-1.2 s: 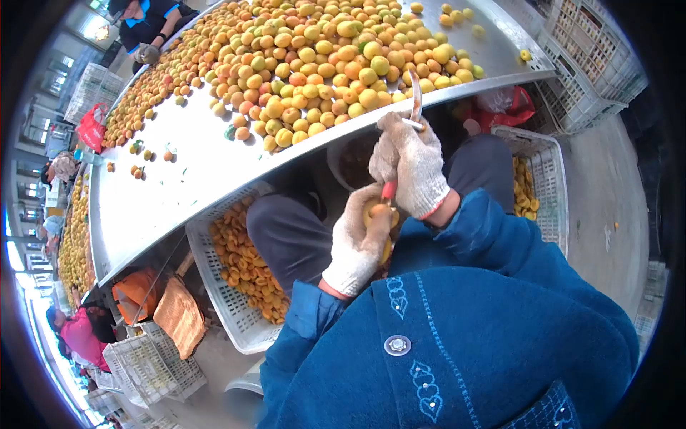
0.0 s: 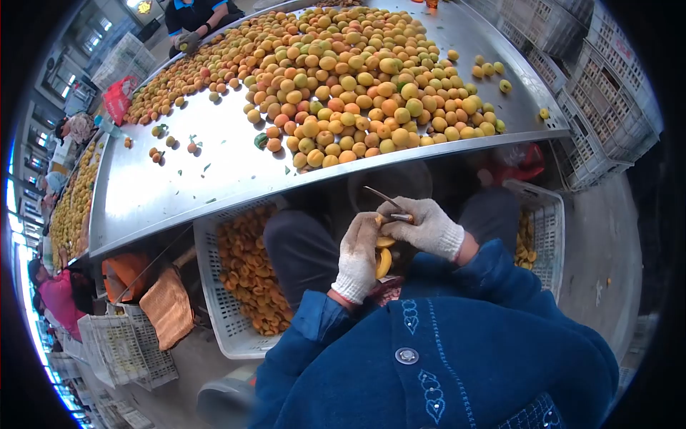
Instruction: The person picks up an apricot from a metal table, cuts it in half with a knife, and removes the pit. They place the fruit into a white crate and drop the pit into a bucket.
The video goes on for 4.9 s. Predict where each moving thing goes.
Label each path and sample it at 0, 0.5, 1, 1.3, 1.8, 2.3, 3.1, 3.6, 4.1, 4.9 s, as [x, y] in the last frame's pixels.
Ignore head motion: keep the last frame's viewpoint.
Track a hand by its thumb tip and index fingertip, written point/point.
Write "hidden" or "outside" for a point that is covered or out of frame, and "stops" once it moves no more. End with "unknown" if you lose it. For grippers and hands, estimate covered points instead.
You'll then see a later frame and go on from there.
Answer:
paring knife with red handle: [397, 207] [392, 220] [399, 169] [397, 169] [392, 169] [386, 169] [418, 211] [399, 223] [400, 227] [401, 231]
cut apricot halves: [383, 255] [386, 263] [312, 236] [232, 228] hidden hidden hidden hidden hidden hidden
whole yellow-orange apricot: hidden hidden hidden hidden [385, 104] [361, 175] [377, 228] [384, 234] [381, 241] [373, 222]
left hand: [369, 219]/[384, 219] [377, 220]/[395, 224] [287, 208]/[307, 204] [217, 228]/[212, 221] [280, 190]/[286, 182] [352, 182]/[362, 170] [378, 233]/[375, 207] [390, 241]/[383, 215] [391, 246]/[386, 223] [364, 234]/[372, 199]
right hand: [385, 233]/[381, 218] [385, 236]/[375, 218] [387, 191]/[394, 178] [400, 131]/[402, 126] [383, 108]/[394, 104] [369, 191]/[362, 155] [421, 233]/[410, 231] [403, 248]/[405, 243] [396, 250]/[388, 247] [402, 255]/[395, 259]

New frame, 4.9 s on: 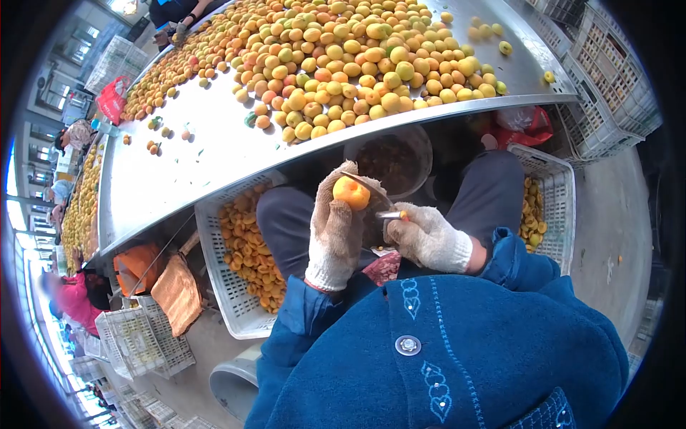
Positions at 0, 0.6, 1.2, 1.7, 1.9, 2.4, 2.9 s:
paring knife with red handle: [386, 202] [375, 206] [370, 203] [371, 200] [371, 199] [368, 200] [373, 196]
left hand: [337, 206]/[351, 167] [334, 202]/[352, 168] [318, 186]/[361, 164] [322, 182]/[354, 161] [323, 184]/[362, 164] [320, 180]/[361, 165] [333, 181]/[367, 168]
right hand: [387, 228]/[382, 232] [371, 232]/[374, 228] [368, 226]/[371, 212] [369, 224]/[372, 211] [367, 225]/[372, 212] [366, 223]/[371, 212] [370, 217]/[370, 199]

